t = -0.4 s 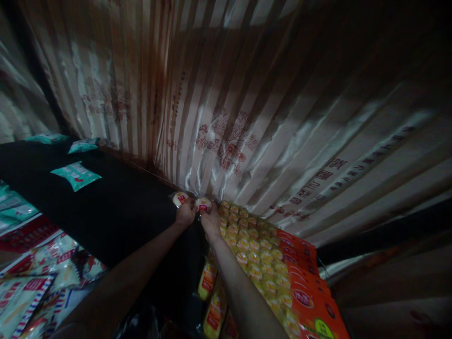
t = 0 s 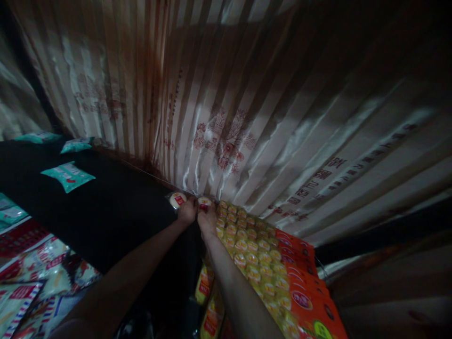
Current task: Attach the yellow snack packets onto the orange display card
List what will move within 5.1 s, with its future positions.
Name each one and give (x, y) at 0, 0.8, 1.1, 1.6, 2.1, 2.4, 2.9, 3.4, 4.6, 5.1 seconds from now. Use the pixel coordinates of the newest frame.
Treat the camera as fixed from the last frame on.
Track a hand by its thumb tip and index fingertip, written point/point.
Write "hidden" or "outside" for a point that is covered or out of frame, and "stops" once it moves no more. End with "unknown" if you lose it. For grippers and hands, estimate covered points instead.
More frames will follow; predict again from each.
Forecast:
round wrapped pastry with red label: (177, 200) (177, 200) (177, 200) (176, 199) (171, 211) (161, 242) (153, 304) (164, 337) outside outside
left hand: (196, 204)/(196, 202) (200, 205)/(201, 203) (200, 205)/(201, 203) (194, 203)/(196, 199) (182, 225)/(184, 211) (169, 269)/(177, 248) outside/(167, 314) outside outside outside

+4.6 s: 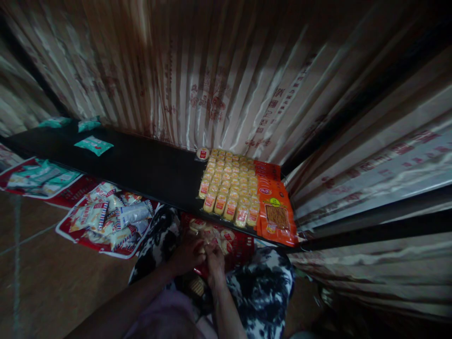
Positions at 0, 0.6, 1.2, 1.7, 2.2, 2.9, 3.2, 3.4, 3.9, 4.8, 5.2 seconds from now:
round wrapped pastry with red label: (203, 248) (198, 243) (197, 243) (199, 244) (199, 244) (202, 248) (204, 246) (203, 248) (200, 249) (190, 233) (181, 207)
left hand: (201, 256)/(206, 242) (197, 241)/(198, 236) (193, 238)/(195, 238) (194, 239)/(195, 241) (197, 241)/(199, 240) (202, 248)/(201, 244) (199, 247)/(198, 242) (198, 248)/(197, 242) (196, 250)/(194, 242) (183, 230)/(181, 225) (174, 206)/(173, 204)

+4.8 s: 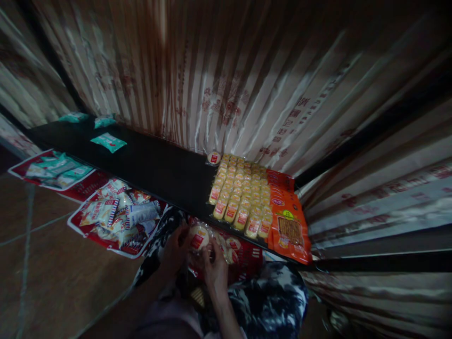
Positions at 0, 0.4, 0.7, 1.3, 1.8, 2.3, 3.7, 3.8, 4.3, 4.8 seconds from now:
round wrapped pastry with red label: (198, 239) (191, 211) (192, 197) (196, 180) (202, 168) (209, 162) (213, 162) stops
left hand: (192, 236)/(190, 230) (184, 210)/(183, 208) (185, 198)/(184, 194) (189, 184)/(190, 177) (198, 174)/(198, 166) (205, 168)/(206, 161) (209, 172)/(209, 165) (209, 172)/(210, 166) unknown
right hand: (206, 246)/(207, 239) (195, 225)/(202, 212) (194, 210)/(203, 197) (196, 186)/(201, 178) (201, 172)/(207, 166) (208, 166)/(213, 161) (208, 164)/(209, 161) (207, 163)/(206, 160) unknown

